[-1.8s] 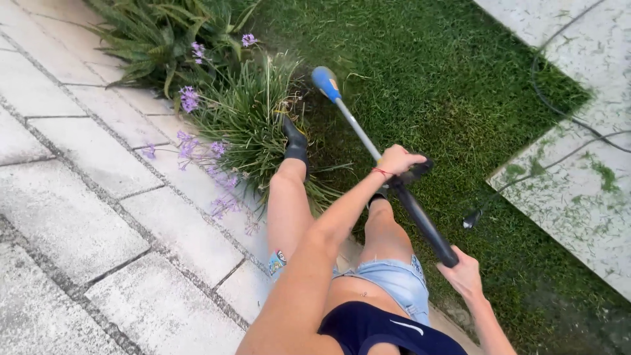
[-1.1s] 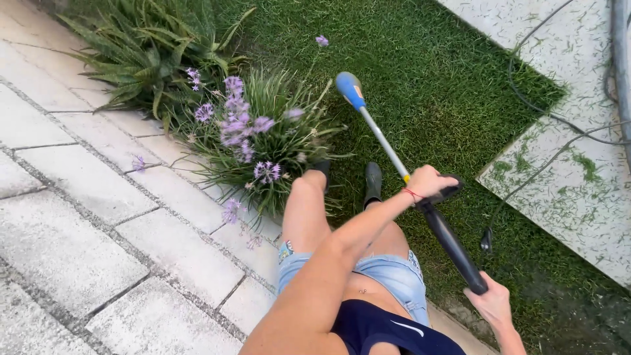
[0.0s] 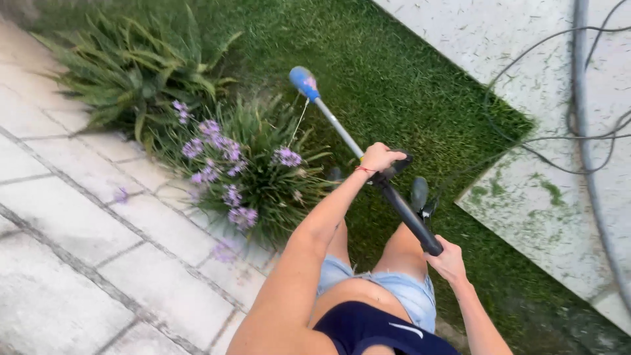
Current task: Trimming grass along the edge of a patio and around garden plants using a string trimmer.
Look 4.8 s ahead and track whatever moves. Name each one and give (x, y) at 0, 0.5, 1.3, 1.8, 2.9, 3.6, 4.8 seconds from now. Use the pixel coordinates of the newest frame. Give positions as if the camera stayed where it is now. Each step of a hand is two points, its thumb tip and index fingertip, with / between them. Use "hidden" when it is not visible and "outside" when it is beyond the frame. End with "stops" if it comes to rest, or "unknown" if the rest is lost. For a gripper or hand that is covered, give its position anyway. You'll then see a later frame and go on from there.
blue and black string trimmer: (363, 159) (467, 188) (431, 224) (486, 223) (510, 229) (584, 221) (603, 252)
left hand: (404, 158)/(392, 165) (534, 191)/(514, 200) (479, 214)/(462, 220) (540, 209)/(523, 225) (552, 208)/(539, 218) outside/(627, 206) (629, 227)/(622, 236)
right hand: (425, 254)/(430, 251) (537, 300)/(537, 292) (530, 305)/(539, 299) (613, 298)/(620, 292) outside outside outside

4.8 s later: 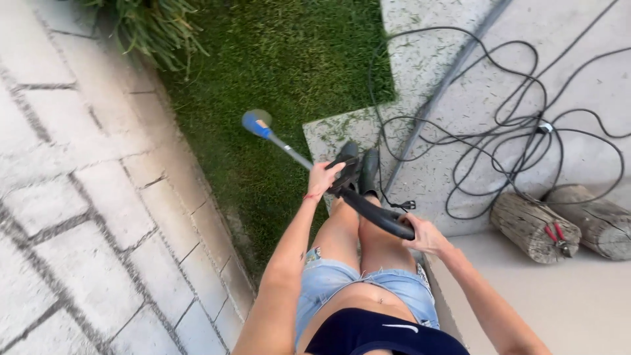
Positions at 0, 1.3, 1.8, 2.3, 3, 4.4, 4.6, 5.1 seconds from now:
blue and black string trimmer: (315, 172) hidden (337, 146) (330, 157) (355, 138) outside outside outside
long black power cord: (513, 133) (457, 139) (475, 133) (524, 128) (544, 99) stops
right hand: (399, 242)/(398, 222) (374, 120)/(380, 119) (405, 115)/(410, 106) (563, 237)/(587, 225) (464, 190)/(460, 157) outside outside outside

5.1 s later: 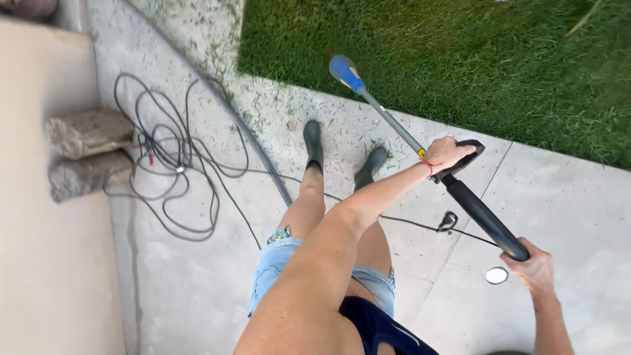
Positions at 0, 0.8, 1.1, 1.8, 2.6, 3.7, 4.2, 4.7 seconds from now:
blue and black string trimmer: (422, 154) (373, 132) (354, 124) (312, 108) (302, 59) (352, 147) (427, 190) (397, 146)
left hand: (476, 147)/(457, 159) (417, 114)/(396, 127) (393, 108)/(385, 116) (348, 88)/(342, 97) (346, 43)/(339, 49) (396, 139)/(376, 149) (480, 205)/(458, 208) (448, 157)/(430, 156)
right hand: (506, 256)/(514, 255) (465, 213)/(471, 208) (445, 199)/(453, 196) (399, 181)/(405, 176) (371, 149)/(378, 145) (421, 235)/(425, 228) (459, 296)/(464, 294) (431, 249)/(440, 248)

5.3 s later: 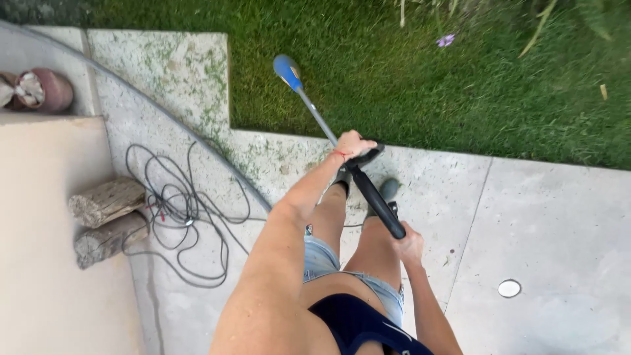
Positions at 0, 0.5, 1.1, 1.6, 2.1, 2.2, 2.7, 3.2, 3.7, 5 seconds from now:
blue and black string trimmer: (338, 148) (432, 183) (526, 221) (508, 238) (437, 223) (422, 216) (427, 220) (551, 244) outside (434, 185)
left hand: (380, 147)/(366, 149) (492, 198)/(467, 189) (581, 252)/(564, 249) (566, 267)/(549, 266) (494, 239)/(467, 228) (475, 230)/(450, 223) (476, 222)/(454, 220) outside/(599, 254) outside (466, 174)/(450, 181)
right hand: (388, 231)/(397, 230) (464, 283)/(472, 283) (515, 326)/(517, 326) (507, 342)/(510, 339) (469, 318)/(477, 314) (461, 307)/(469, 303) (490, 303)/(500, 300) (608, 345)/(617, 343) outside (521, 262)/(524, 245)

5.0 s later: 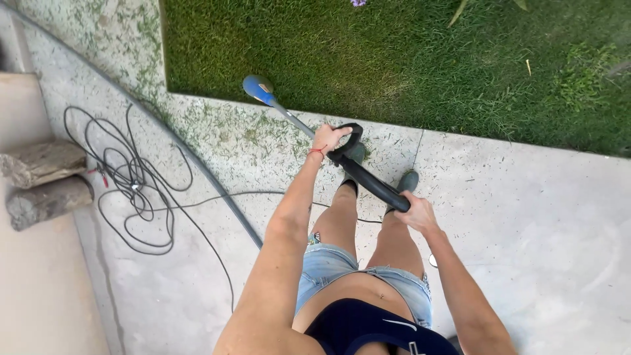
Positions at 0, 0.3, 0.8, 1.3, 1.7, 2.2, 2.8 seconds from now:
blue and black string trimmer: (320, 141) (354, 156) (442, 204) (493, 211) (455, 171) (392, 85) (439, 150)
left hand: (352, 131)/(342, 139) (391, 150)/(380, 158) (501, 214)/(474, 215) (551, 237)/(533, 240) (516, 191)/(489, 182) (435, 95)/(414, 94) (489, 173)/(468, 170)
right hand: (392, 214)/(398, 199) (422, 234)/(430, 223) (488, 298)/(490, 289) (493, 312)/(497, 308) (465, 272)/(473, 271) (419, 187)/(428, 182) (428, 258)/(434, 255)

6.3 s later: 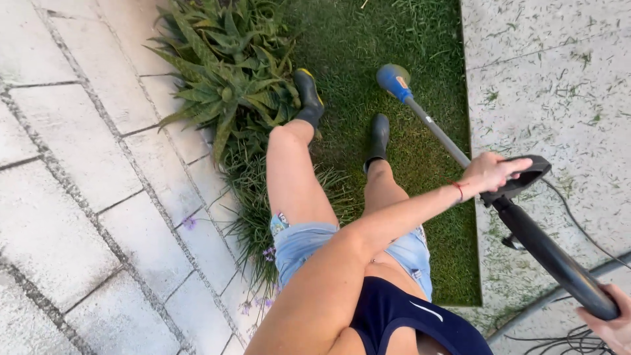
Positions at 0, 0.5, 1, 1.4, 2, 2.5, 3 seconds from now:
blue and black string trimmer: (468, 166) (451, 189) (418, 162) (408, 141) (402, 139) (458, 193) (431, 179)
left hand: (531, 163)/(514, 181) (506, 175)/(488, 197) (466, 149)/(450, 168) (455, 128)/(440, 144) (450, 129)/(437, 143) (521, 206)/(496, 215) (483, 172)/(460, 185)
right hand: (576, 306)/(589, 292) (577, 305)/(587, 289) (519, 263)/(518, 246) (500, 235)/(502, 218) (489, 232)/(492, 219) (515, 318)/(525, 307) (531, 286)/(537, 269)

